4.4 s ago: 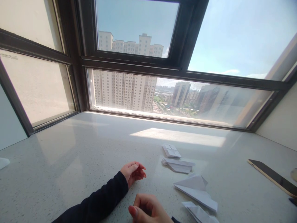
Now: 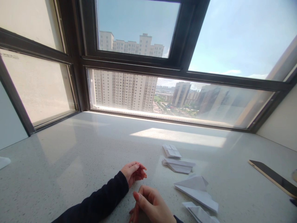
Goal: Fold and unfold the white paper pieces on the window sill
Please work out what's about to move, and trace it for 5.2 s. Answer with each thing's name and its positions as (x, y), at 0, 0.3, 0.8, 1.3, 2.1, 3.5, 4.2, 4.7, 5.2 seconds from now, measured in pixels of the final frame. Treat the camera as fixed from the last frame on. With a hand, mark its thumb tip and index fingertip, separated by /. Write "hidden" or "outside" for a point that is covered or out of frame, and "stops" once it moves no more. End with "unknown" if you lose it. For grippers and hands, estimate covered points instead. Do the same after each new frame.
large white paper airplane: (197, 190) (197, 190) (197, 190) (197, 190) (197, 190) (197, 190) (197, 190) (197, 190) (183, 185)
small white paper airplane: (200, 213) (200, 213) (200, 213) (200, 213) (200, 213) (200, 213) (200, 213) (191, 205) (185, 200)
right hand: (136, 192)/(138, 204) (135, 193)/(137, 205) (136, 192)/(134, 208) (136, 191)/(134, 208) (133, 202)/(131, 217) (132, 197)/(129, 215) (131, 198)/(129, 214) (175, 205)/(165, 175) (191, 220)/(182, 181)

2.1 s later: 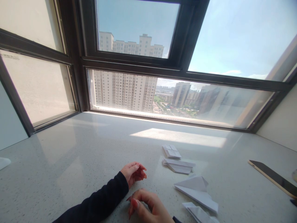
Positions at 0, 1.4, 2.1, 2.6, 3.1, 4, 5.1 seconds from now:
narrow folded white paper: (179, 166) (179, 166) (179, 166) (179, 166) (179, 166) (168, 160) hidden
large white paper airplane: (197, 191) (197, 191) (197, 191) (197, 191) (183, 185) (178, 181) hidden
small white paper airplane: (200, 214) (200, 214) (200, 214) (191, 206) (185, 200) hidden hidden
pile of folded white papers: hidden hidden hidden hidden hidden (163, 185) (147, 168)
right hand: (133, 202)/(130, 218) (132, 198)/(129, 216) (131, 199)/(129, 215) (175, 205)/(165, 176) (191, 220)/(182, 181) (173, 164)/(173, 156) (165, 167)/(171, 155)

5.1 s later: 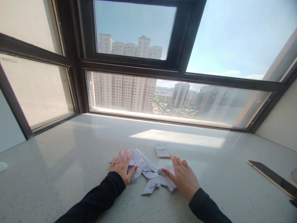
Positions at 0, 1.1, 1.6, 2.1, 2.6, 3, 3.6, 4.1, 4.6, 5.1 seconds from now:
pile of folded white papers: (146, 170) (147, 165) (147, 165) (146, 164) (145, 166) (142, 165) (142, 166) (145, 170) (142, 166) (142, 165)
left hand: (135, 168)/(132, 155) (132, 168)/(138, 157) (138, 166)/(136, 154) (138, 174)/(138, 161) (139, 176)/(137, 156) (131, 165)/(131, 152) (135, 166)/(132, 150) (141, 185)/(137, 155) (140, 177)/(136, 158) (136, 172)/(136, 155)
right hand: (164, 169)/(170, 157) (163, 163)/(160, 158) (160, 164)/(158, 158) (156, 177)/(154, 162) (166, 169)/(158, 158) (154, 183)/(152, 165) (157, 171)/(156, 157) (159, 168)/(157, 162) (156, 171)/(152, 169) (153, 176)/(153, 165)

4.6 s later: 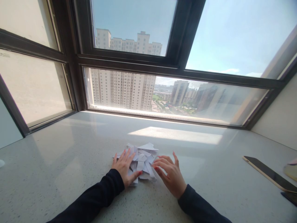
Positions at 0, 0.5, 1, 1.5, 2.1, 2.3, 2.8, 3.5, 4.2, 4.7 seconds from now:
pile of folded white papers: (141, 162) (141, 161) (141, 161) (141, 162) (143, 166) (143, 166) (141, 163) (142, 162) (132, 162) (114, 153)
left hand: (139, 172)/(135, 154) (135, 168)/(134, 152) (137, 168)/(135, 153) (126, 169)/(133, 150) (135, 169)/(136, 151) (139, 175)/(140, 153) (137, 172)/(135, 154) (132, 159)/(129, 148) (161, 183)/(159, 158) (135, 165)/(137, 155)
right hand: (154, 167)/(151, 165) (151, 172)/(151, 161) (154, 162)/(153, 152) (152, 172)/(149, 161) (152, 168)/(151, 153) (146, 183)/(146, 159) (149, 174)/(147, 161) (156, 164)/(152, 158) (160, 159)/(158, 148) (158, 162)/(157, 151)

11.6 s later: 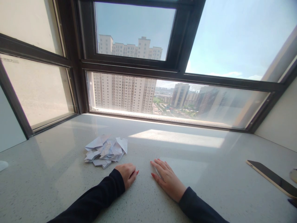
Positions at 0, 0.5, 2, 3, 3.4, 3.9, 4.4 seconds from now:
pile of folded white papers: (106, 152) (106, 152) (106, 150) (143, 170) (140, 171) (139, 175) (139, 175)
triangular folded white paper: hidden hidden hidden (139, 150) (136, 151) (136, 152) (132, 144)
small angular folded white paper: hidden hidden hidden (154, 153) (154, 157) (156, 159) (161, 150)
left hand: (136, 172)/(132, 178) (136, 172)/(133, 177) (118, 143)/(114, 136) (139, 169)/(139, 157) (133, 161)/(133, 161) (127, 160)/(131, 154) (126, 148)/(124, 145)

